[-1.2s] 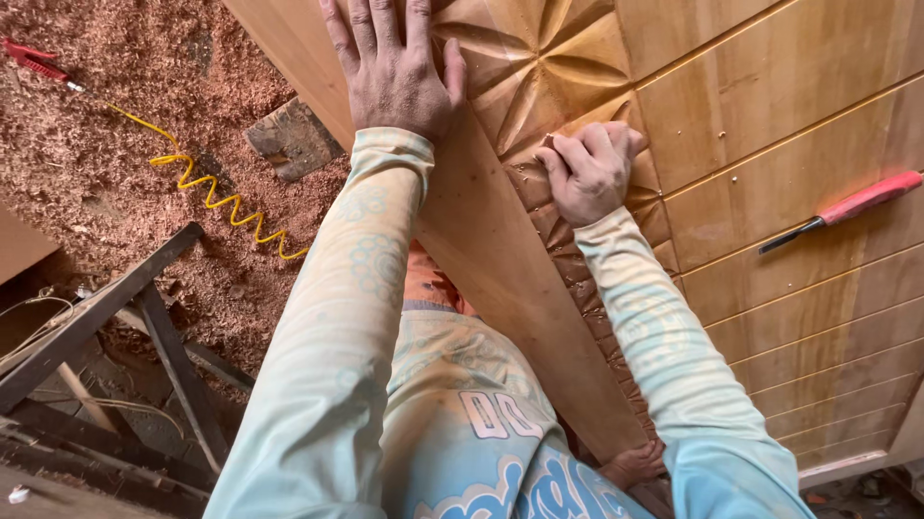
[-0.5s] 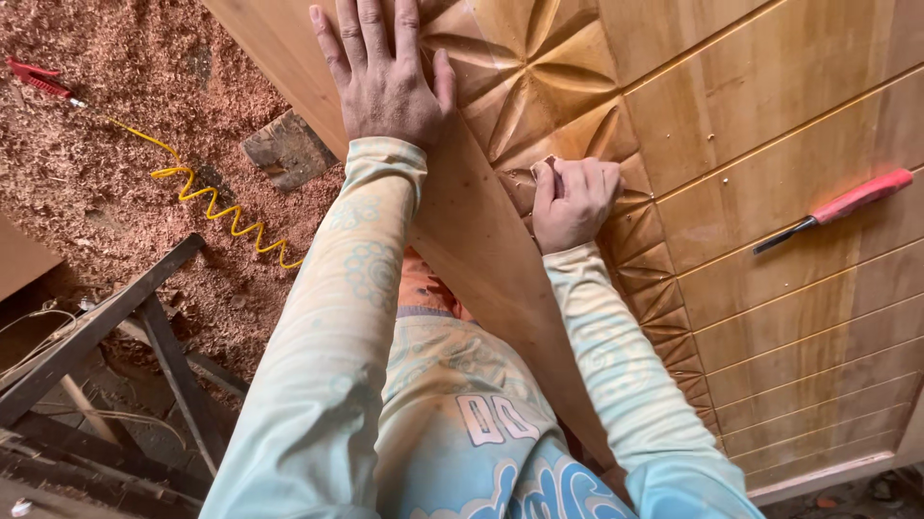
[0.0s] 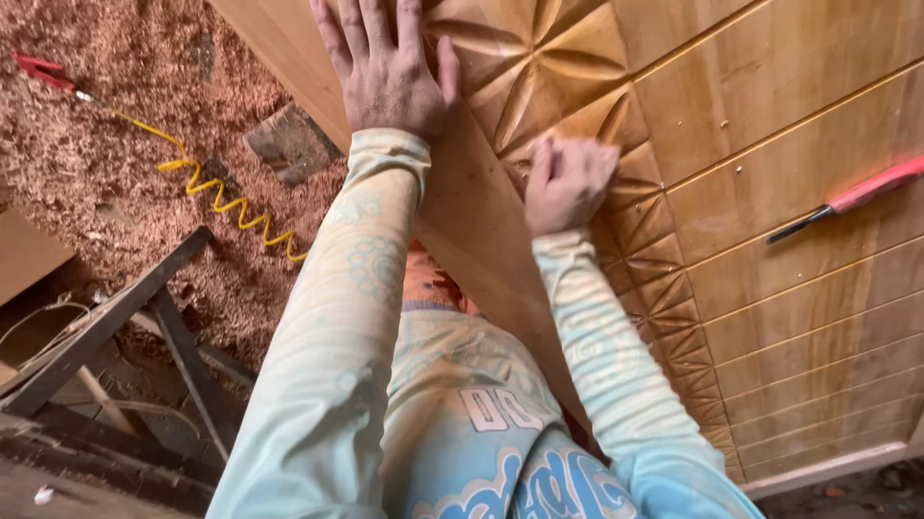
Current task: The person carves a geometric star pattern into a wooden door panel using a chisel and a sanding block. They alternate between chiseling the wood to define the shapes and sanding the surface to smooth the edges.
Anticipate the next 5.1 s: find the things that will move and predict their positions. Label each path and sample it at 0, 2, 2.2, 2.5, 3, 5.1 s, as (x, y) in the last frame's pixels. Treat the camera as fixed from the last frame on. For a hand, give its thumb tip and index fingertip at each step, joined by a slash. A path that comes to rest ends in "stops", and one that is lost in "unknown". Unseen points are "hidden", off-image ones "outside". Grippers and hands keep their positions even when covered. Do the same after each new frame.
red-handled chisel: (852, 200) (852, 200) (852, 200) (852, 200) (852, 200) (642, 219)
small dark red sanding block: (566, 147) (540, 150) (576, 152) (584, 158) (557, 151) (556, 52)
right hand: (535, 143)/(550, 158) (512, 156)/(523, 155) (535, 155)/(551, 155) (548, 157)/(566, 163) (533, 159)/(543, 161) (669, 249)/(679, 229)

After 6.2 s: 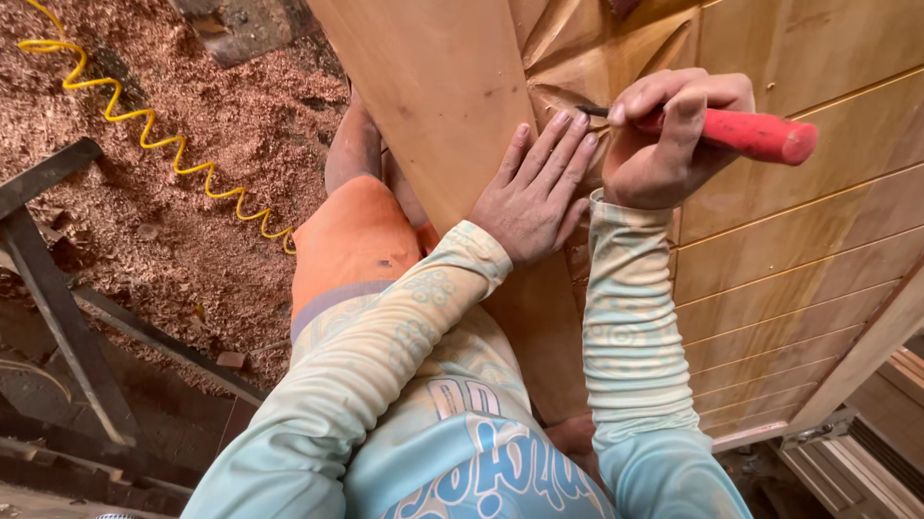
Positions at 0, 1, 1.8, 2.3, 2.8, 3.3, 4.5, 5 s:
red-handled chisel: (690, 124) (669, 120) (723, 44) (718, 15) outside (703, 106) outside outside
left hand: (583, 200)/(588, 131) (588, 194)/(586, 115) (607, 190)/(593, 108) (615, 186)/(595, 103) (613, 188)/(599, 104) (600, 198)/(601, 111) (620, 182)/(602, 96) (620, 181)/(605, 98)
right hand: (701, 105)/(690, 104) (673, 90)/(668, 95) outside/(713, 40) outside/(710, 24) outside (723, 61)/(708, 80) outside/(725, 5) outside

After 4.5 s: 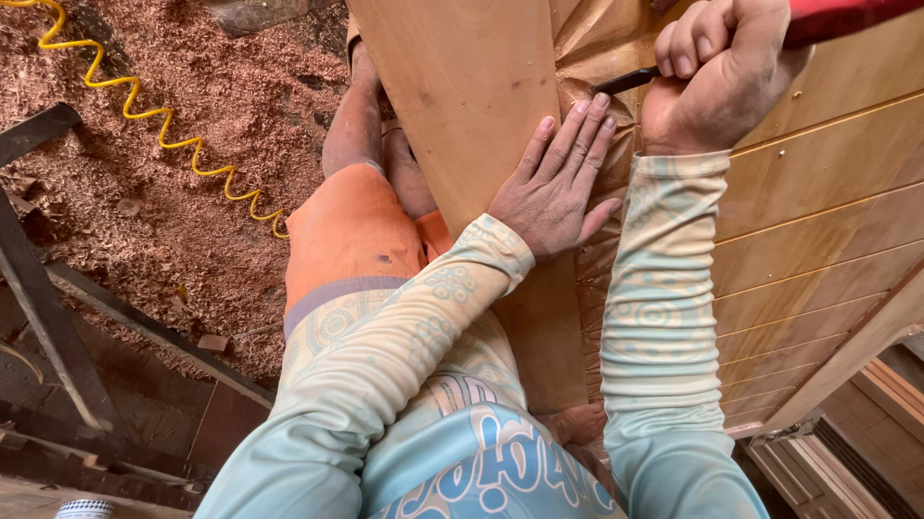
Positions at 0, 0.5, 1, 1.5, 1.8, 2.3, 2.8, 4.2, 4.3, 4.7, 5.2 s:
red-handled chisel: (745, 35) (730, 16) (712, 125) (719, 103) (733, 30) (738, 20) (718, 129) (750, 65) (755, 52) (748, 19) (728, 13)
left hand: (617, 199)/(607, 113) (618, 198)/(610, 116) (597, 199)/(610, 119) (602, 198)/(610, 118) (620, 202)/(612, 117) (620, 204)/(617, 121) (605, 204)/(617, 121) (613, 192)/(617, 113) stops
right hand: outside/(733, 38) outside/(741, 10) (726, 77)/(717, 95) (723, 50)/(716, 76) outside/(743, 2) outside/(744, 16) (730, 88)/(719, 104) (753, 16)/(748, 46) (762, 5)/(739, 44) outside/(753, 2) outside

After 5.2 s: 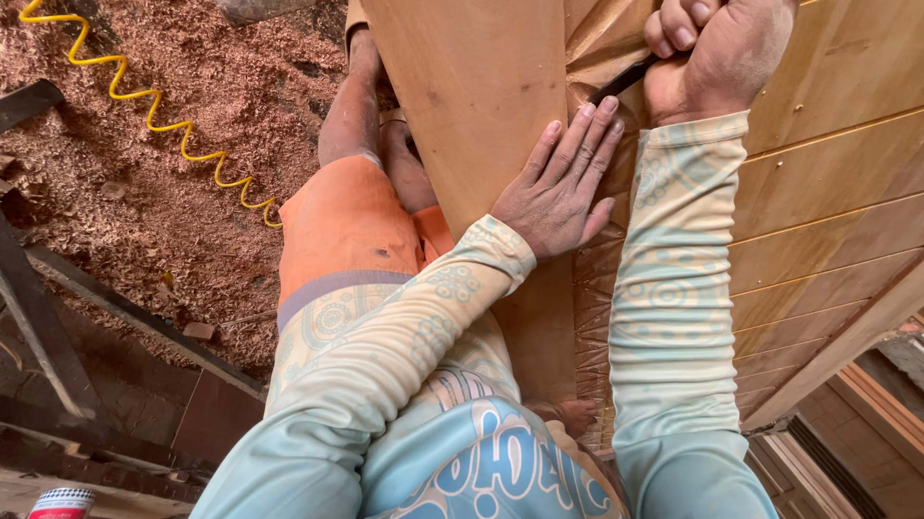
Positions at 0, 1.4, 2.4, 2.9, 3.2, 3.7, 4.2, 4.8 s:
red-handled chisel: (719, 17) (720, 108) (693, 98) (729, 58) (745, 32) outside outside (698, 113)
left hand: (611, 197)/(615, 118) (606, 195)/(613, 107) (597, 189)/(606, 94) (604, 183)/(612, 87) (614, 177)/(611, 88) (611, 177)/(606, 86) (606, 184)/(607, 96) (603, 191)/(608, 99)
right hand: outside (726, 68)/(714, 83) (694, 56)/(692, 73) (719, 1)/(724, 32) outside/(729, 14) outside outside (699, 79)/(697, 92)

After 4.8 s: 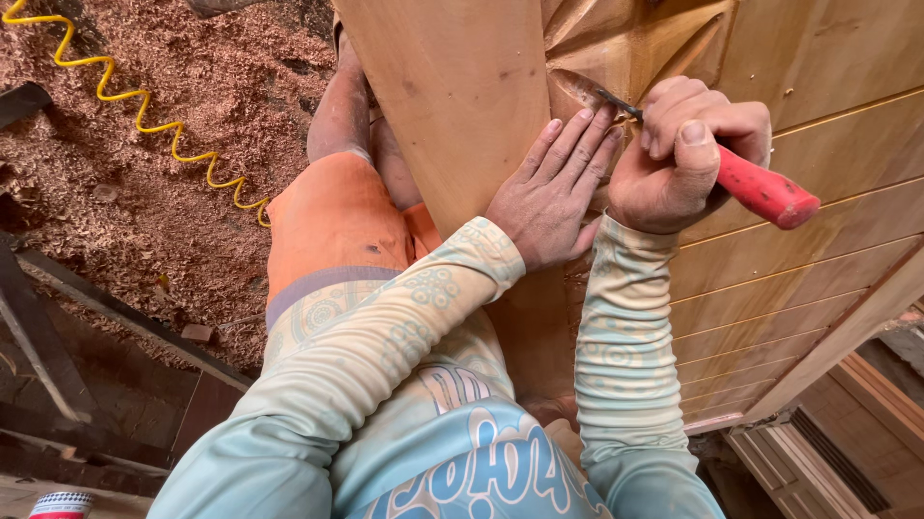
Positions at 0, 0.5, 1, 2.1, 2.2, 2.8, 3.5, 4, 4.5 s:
red-handled chisel: (699, 153) (691, 153) (715, 124) (762, 65) (755, 97) (750, 58) (758, 88) (729, 157) (762, 92)
right hand: (700, 121)/(698, 131) (695, 119)/(695, 132) (709, 84)/(709, 101) (760, 19)/(752, 51) (745, 49)/(743, 75) (741, 9)/(727, 47) (748, 47)/(743, 77) (726, 115)/(716, 129) (754, 41)/(751, 67)

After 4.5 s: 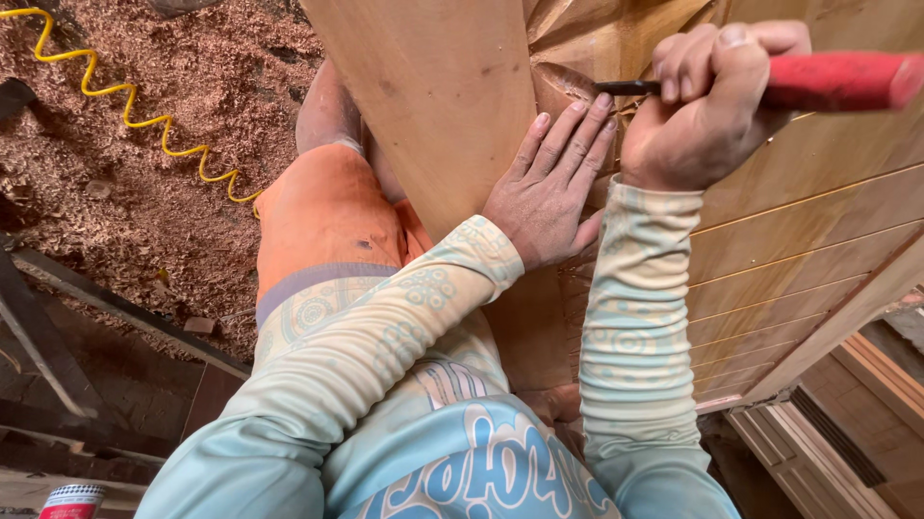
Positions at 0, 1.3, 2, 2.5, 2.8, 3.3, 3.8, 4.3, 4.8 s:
red-handled chisel: (748, 84) (745, 59) (746, 102) (738, 125) (751, 101) (770, 58) (755, 42) (761, 104) (752, 52)
left hand: (610, 209)/(604, 120) (603, 213)/(602, 123) (603, 214)/(603, 129) (606, 213)/(602, 129) (602, 218)/(604, 131) (597, 221)/(604, 135) (594, 222)/(603, 141) (593, 223)/(602, 141) (575, 222)/(597, 150)
right hand: (739, 32)/(736, 58) (725, 14)/(728, 37) (732, 53)/(732, 77) (731, 75)/(729, 100) (744, 50)/(743, 72) (758, 9)/(757, 37) outside/(750, 28) (758, 51)/(750, 80) outside/(745, 31)

